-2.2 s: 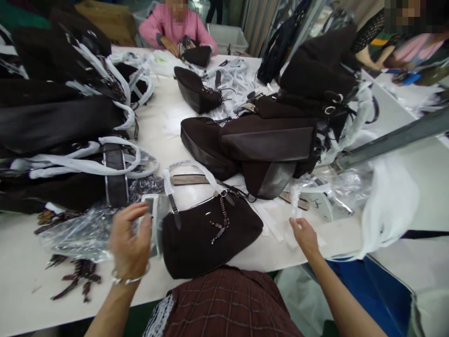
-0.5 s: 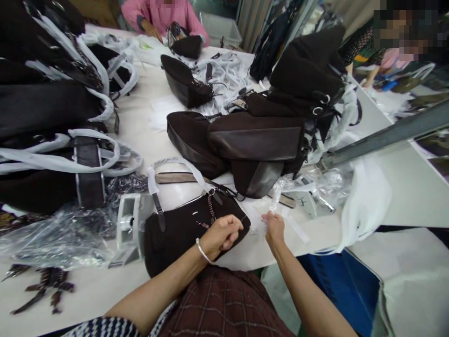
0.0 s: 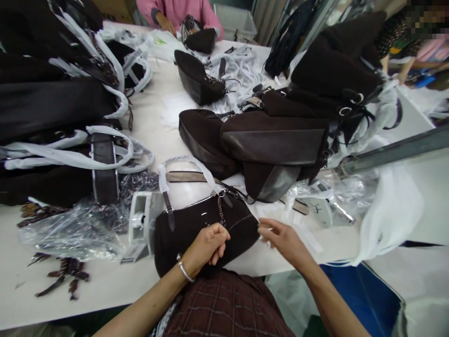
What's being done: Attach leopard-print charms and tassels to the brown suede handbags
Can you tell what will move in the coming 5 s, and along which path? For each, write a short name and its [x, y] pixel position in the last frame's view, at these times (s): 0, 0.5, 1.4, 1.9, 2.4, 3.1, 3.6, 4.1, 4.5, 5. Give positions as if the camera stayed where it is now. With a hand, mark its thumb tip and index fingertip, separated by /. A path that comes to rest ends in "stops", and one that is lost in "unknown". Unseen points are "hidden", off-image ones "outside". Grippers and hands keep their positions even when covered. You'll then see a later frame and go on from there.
thin brown tassel cord: [243, 220] [237, 221] [231, 227] [225, 195] [225, 197] [219, 198] stops
left hand: [229, 234]/[229, 241] [230, 238]/[229, 245] [211, 179]/[212, 190] [219, 191]/[216, 196] [223, 200]/[220, 196] [217, 200]/[217, 198] stops
right hand: [263, 228]/[264, 220] [243, 199]/[240, 197] [225, 206]/[224, 210] [230, 196]/[228, 197] [230, 195]/[229, 198] [225, 198]/[225, 201] [222, 196]/[222, 200] [221, 196]/[221, 199] [219, 196]/[221, 199] [218, 197]/[223, 190]

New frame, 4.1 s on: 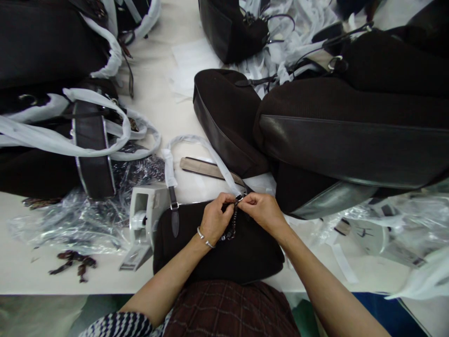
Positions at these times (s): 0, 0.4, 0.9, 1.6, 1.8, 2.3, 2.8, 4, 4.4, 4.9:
leopard-print charm with braided tassel: [232, 227] [232, 225] [230, 227] [227, 226] [226, 223] [227, 224] [225, 220] [227, 226] [227, 227] [227, 230]
left hand: [232, 206]/[235, 201] [232, 204]/[235, 201] [235, 205]/[236, 202] [237, 205]/[233, 203] [236, 205]/[231, 203] [237, 208]/[232, 204] [235, 205]/[233, 204] [236, 207]/[234, 207] [238, 209]/[233, 210] [237, 213]/[234, 214]
right hand: [241, 204]/[242, 208] [240, 204]/[242, 207] [238, 206]/[246, 197] [234, 212]/[231, 204] [240, 207]/[238, 204] [241, 205]/[239, 205] [243, 207]/[239, 205] [243, 208]/[236, 208] [239, 210]/[232, 210] [242, 212]/[234, 211]

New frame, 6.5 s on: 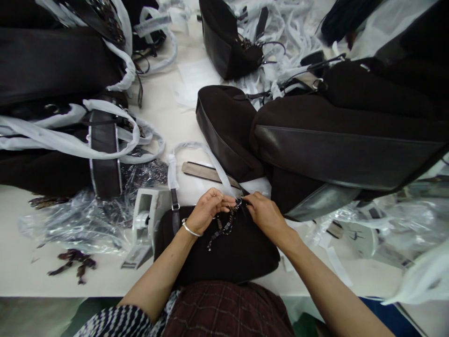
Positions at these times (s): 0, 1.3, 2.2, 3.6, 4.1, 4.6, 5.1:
leopard-print charm with braided tassel: [225, 225] [229, 227] [232, 221] [228, 219] [231, 219] [233, 219] [233, 226]
left hand: [224, 195]/[222, 200] [236, 204]/[238, 202] [236, 206]/[233, 204] [229, 199]/[222, 196] [229, 202]/[233, 204] stops
right hand: [250, 204]/[243, 200] [249, 202]/[246, 202] [239, 200]/[241, 203] [236, 202]/[233, 202] [240, 199]/[237, 199] stops

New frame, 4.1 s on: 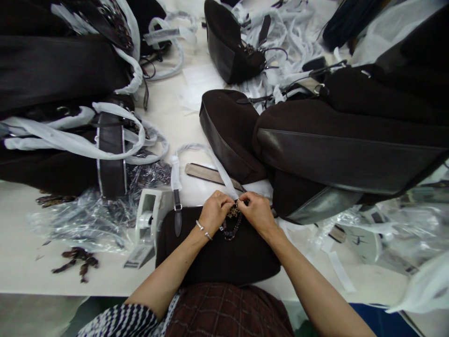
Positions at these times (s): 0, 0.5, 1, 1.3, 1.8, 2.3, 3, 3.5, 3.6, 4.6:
thin brown tassel cord: [237, 202] [239, 201] [239, 201] [240, 199] [240, 200] [246, 198] [250, 203] [241, 200] stops
left hand: [231, 204]/[234, 206] [234, 203]/[235, 206] [234, 202]/[233, 205] [235, 202]/[234, 205] [235, 202]/[235, 204] [241, 201]/[244, 199] [245, 196]/[241, 202] [243, 195]/[239, 200] [240, 195]/[238, 200] [240, 203]/[242, 209]
right hand: [241, 201]/[239, 201] [243, 201]/[242, 201] [244, 203]/[240, 201] [245, 200]/[240, 200] [245, 201]/[242, 201] [252, 199]/[251, 196] [255, 203]/[257, 196] [244, 201]/[243, 200] [249, 198]/[246, 197] [245, 201]/[244, 200]

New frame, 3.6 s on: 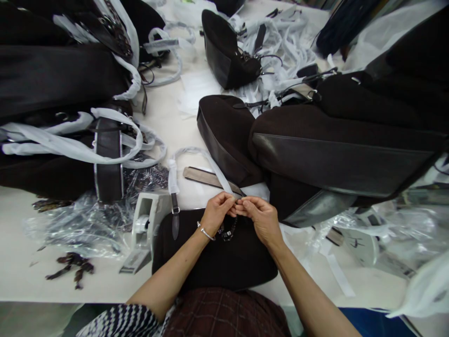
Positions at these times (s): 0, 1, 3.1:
brown suede handbag: [215, 248] [215, 248] [208, 213]
left hand: [237, 198]/[235, 203] [237, 206]/[238, 213] [183, 223]/[188, 216]

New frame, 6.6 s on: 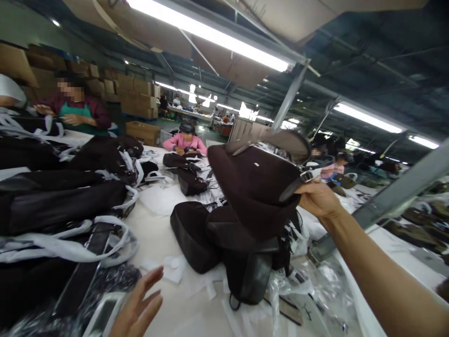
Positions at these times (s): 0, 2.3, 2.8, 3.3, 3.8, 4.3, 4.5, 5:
brown suede handbag: [256, 187] [192, 301] stops
leopard-print charm with braided tassel: hidden outside outside [210, 336] outside outside outside outside
right hand: [293, 191]/[289, 182] outside [220, 328]/[217, 319] [216, 323]/[207, 323] outside/[217, 315] outside outside outside

